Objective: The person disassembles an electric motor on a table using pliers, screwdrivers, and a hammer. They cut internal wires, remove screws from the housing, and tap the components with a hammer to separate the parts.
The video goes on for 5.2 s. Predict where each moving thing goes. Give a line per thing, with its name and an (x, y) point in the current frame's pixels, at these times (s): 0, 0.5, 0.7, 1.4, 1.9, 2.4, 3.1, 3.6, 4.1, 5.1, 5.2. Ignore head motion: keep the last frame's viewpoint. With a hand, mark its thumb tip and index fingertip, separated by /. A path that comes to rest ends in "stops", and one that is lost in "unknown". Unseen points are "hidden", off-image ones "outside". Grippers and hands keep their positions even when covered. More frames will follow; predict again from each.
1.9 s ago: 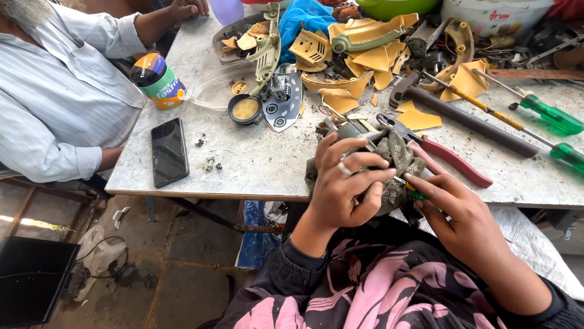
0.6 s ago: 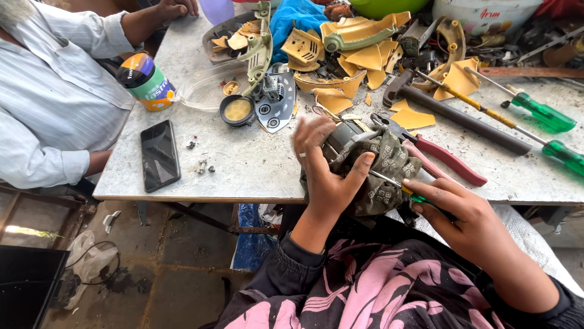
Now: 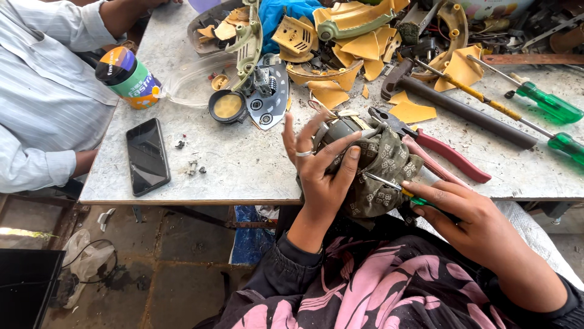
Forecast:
small green-handled screwdriver: (412, 196) (423, 190) (420, 192) (411, 200) stops
left hand: (357, 151)/(355, 139) (365, 152)/(284, 109) (363, 154)/(276, 109) (360, 149)/(317, 102) stops
right hand: (420, 214)/(405, 183) (422, 206)/(415, 173) (423, 209)/(412, 178) (415, 215)/(400, 184) stops

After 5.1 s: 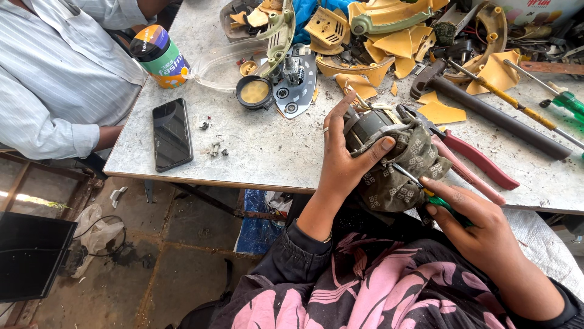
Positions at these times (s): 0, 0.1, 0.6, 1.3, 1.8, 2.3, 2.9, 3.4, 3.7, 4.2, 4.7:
small green-handled screwdriver: (433, 197) (432, 198) (431, 197) (430, 197) (433, 200) (457, 196) (435, 196) (434, 196) (434, 196) (436, 202) (452, 173)
left hand: (392, 144)/(350, 94) (392, 144)/(350, 95) (391, 144)/(351, 94) (390, 144)/(350, 95) (392, 144)/(351, 95) (391, 145)/(351, 98) (390, 145)/(350, 97) (389, 145)/(350, 97) (390, 145)/(349, 97) (394, 148)/(352, 100) (388, 146)/(364, 104)
right hand: (430, 213)/(425, 181) (431, 213)/(424, 182) (430, 212)/(424, 181) (430, 214)/(423, 182) (431, 215)/(424, 183) (453, 208)/(454, 177) (432, 211)/(428, 178) (429, 211)/(426, 178) (430, 211)/(426, 178) (439, 220)/(428, 186) (463, 181)/(441, 154)

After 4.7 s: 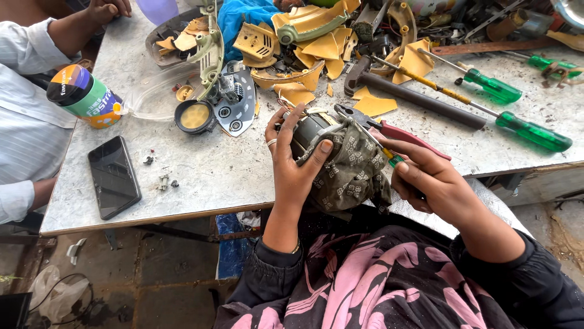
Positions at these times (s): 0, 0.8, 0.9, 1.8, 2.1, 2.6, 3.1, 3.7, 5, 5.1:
olive patterned cloth: (351, 171) (351, 164) (355, 168) (347, 127) (345, 141) (344, 170) (360, 174) (349, 196) (359, 206) (359, 206)
small green-handled screwdriver: (393, 158) (395, 155) (395, 155) (370, 137) (369, 132) (426, 122) (422, 131) stops
red and pink pliers: (385, 134) (385, 134) (385, 134) (385, 134) (385, 134) (385, 134) (387, 133) (386, 124) (419, 134) (418, 128)
left hand: (331, 145)/(302, 108) (369, 159)/(338, 101) (371, 153)/(336, 100) (357, 148)/(347, 100) (357, 148)/(347, 99) (364, 158)/(348, 102) (366, 154)/(338, 108) (367, 158)/(352, 137) (411, 215)/(418, 197) (400, 217)/(400, 196)
right hand: (404, 164)/(381, 142) (408, 150)/(380, 136) (409, 148)/(379, 136) (391, 166)/(368, 129) (414, 166)/(371, 122) (430, 130)/(425, 110) (397, 176)/(399, 141) (411, 151)/(412, 137) (473, 166)/(431, 131) (468, 154)/(434, 138)

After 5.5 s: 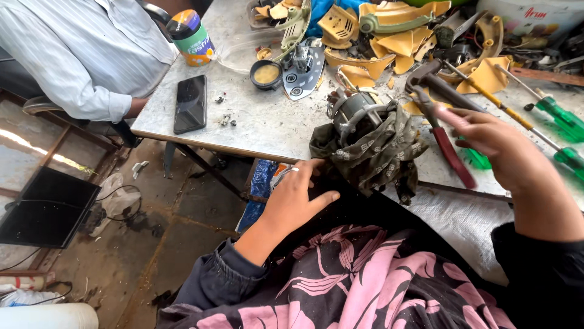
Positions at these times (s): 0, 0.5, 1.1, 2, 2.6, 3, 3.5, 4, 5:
olive patterned cloth: (376, 155) (349, 153) (365, 150) (346, 157) (348, 144) (334, 141) (328, 136) (323, 135) (310, 132)
red and pink pliers: (440, 123) (413, 121) stops
left hand: (338, 196)/(321, 162) (323, 165)/(320, 163) (354, 178)/(346, 167) (325, 158)/(311, 161) (303, 153)/(306, 137) (305, 157)/(300, 147) (303, 145)/(309, 125) (311, 137)/(308, 130) (301, 157)/(304, 145)
right hand: (449, 118)/(444, 127) (413, 144)/(399, 115) (425, 167)/(418, 146) (349, 190)/(351, 171) (339, 193)/(328, 169) (336, 191)/(327, 168) (334, 190)/(326, 170) (333, 190)/(326, 171) (335, 185)/(328, 160)

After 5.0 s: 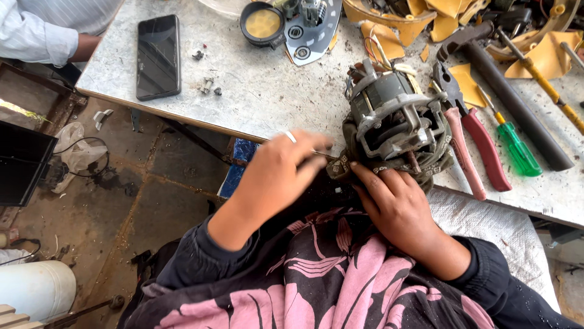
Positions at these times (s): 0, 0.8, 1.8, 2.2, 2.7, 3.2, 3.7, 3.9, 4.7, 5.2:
grey electric motor: (391, 116) (391, 116) (409, 108) (391, 107) (409, 111) (396, 106) (396, 106) (396, 106) (401, 116) (393, 111)
olive patterned cloth: (370, 167) (379, 163) (381, 157) (388, 157) (384, 153) (387, 146) (368, 138) (361, 138) (364, 151) (363, 154)
left hand: (324, 158)/(328, 143) (362, 206)/(358, 147) (422, 144)/(439, 61) (390, 106)/(386, 61) (425, 115)/(409, 50) (351, 143)/(370, 141) (343, 109)/(350, 108) (343, 122)/(341, 111) (439, 131)/(446, 44) (433, 104)/(408, 57)
right hand: (359, 191)/(355, 162) (361, 196)/(360, 165) (409, 185)/(465, 128) (423, 187)/(444, 151) (414, 176)/(457, 149) (426, 154)/(459, 121) (396, 164)/(396, 141) (388, 178)/(378, 158) (397, 188)/(386, 167) (395, 185)/(392, 170)

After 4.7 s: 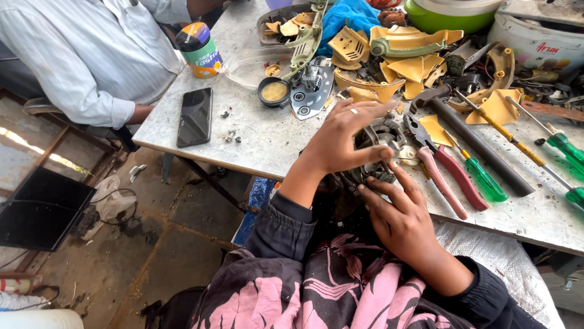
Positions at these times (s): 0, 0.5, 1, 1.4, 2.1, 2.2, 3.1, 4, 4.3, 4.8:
grey electric motor: (370, 151) (366, 149) (374, 156) (372, 154) (368, 155) (367, 156) (361, 149) (360, 148) stops
red and pink pliers: (435, 159) (435, 159) (434, 153) (441, 155) (453, 187) (449, 189) (414, 170) (412, 171) stops
left hand: (390, 156)/(393, 102) (388, 140)/(373, 111) (406, 145)/(378, 129) (399, 159)/(383, 124) (394, 161)/(370, 128) (393, 162)/(369, 129) (379, 170)/(363, 94) (378, 168)/(365, 106) (379, 168)/(366, 108) (376, 159)/(355, 105)
right hand: (373, 208)/(361, 190) (371, 205)/(366, 192) (423, 190)/(430, 154) (445, 184)/(451, 164) (494, 205)/(450, 183) (497, 207)/(449, 180) (467, 179)/(415, 162) (457, 179)/(402, 174) (454, 186)/(408, 184) (453, 181)/(406, 172)

